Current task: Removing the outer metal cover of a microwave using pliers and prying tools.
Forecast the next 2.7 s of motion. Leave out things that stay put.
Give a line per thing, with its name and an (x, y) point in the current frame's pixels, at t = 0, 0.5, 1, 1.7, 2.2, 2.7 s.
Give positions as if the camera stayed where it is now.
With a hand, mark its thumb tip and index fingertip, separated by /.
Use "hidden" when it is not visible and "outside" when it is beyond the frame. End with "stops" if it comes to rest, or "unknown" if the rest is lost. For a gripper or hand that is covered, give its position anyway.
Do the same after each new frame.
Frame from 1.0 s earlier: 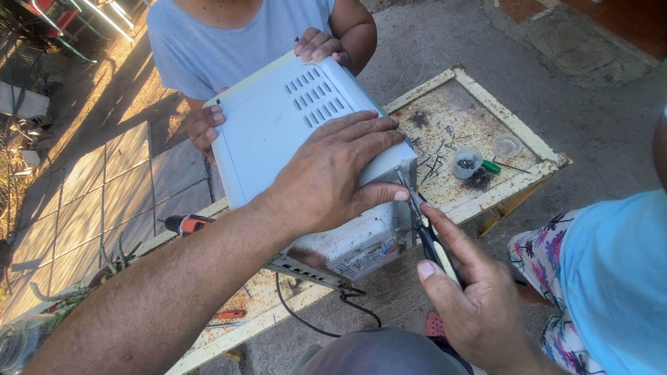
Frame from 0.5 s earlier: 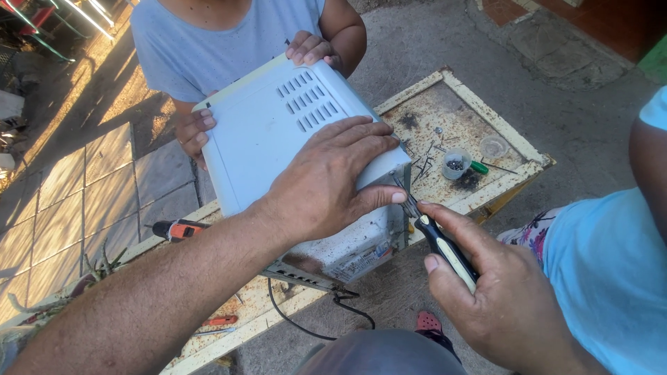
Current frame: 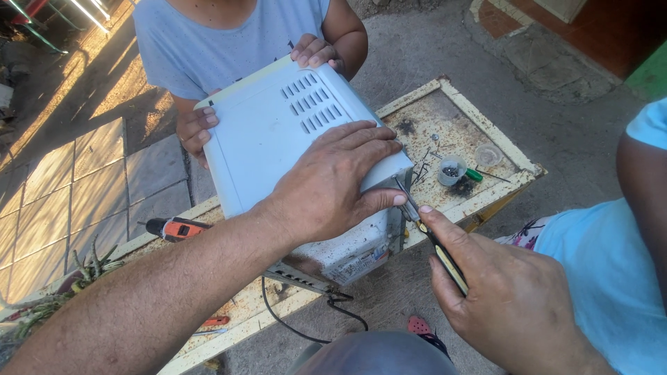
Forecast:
black and cream screwdriver: (436, 242) (424, 220) (450, 203) (435, 217) (436, 215) (449, 221)
left hand: (408, 203)/(398, 146) (404, 204)/(398, 146) (406, 200)/(397, 146) (388, 196)/(395, 146) (388, 193)/(394, 144) (395, 193)/(399, 144)
right hand: (435, 263)/(422, 207) (440, 244)/(423, 212) (494, 305)/(439, 201) (452, 237)/(420, 206) (449, 238)/(429, 199) (444, 239)/(433, 209)

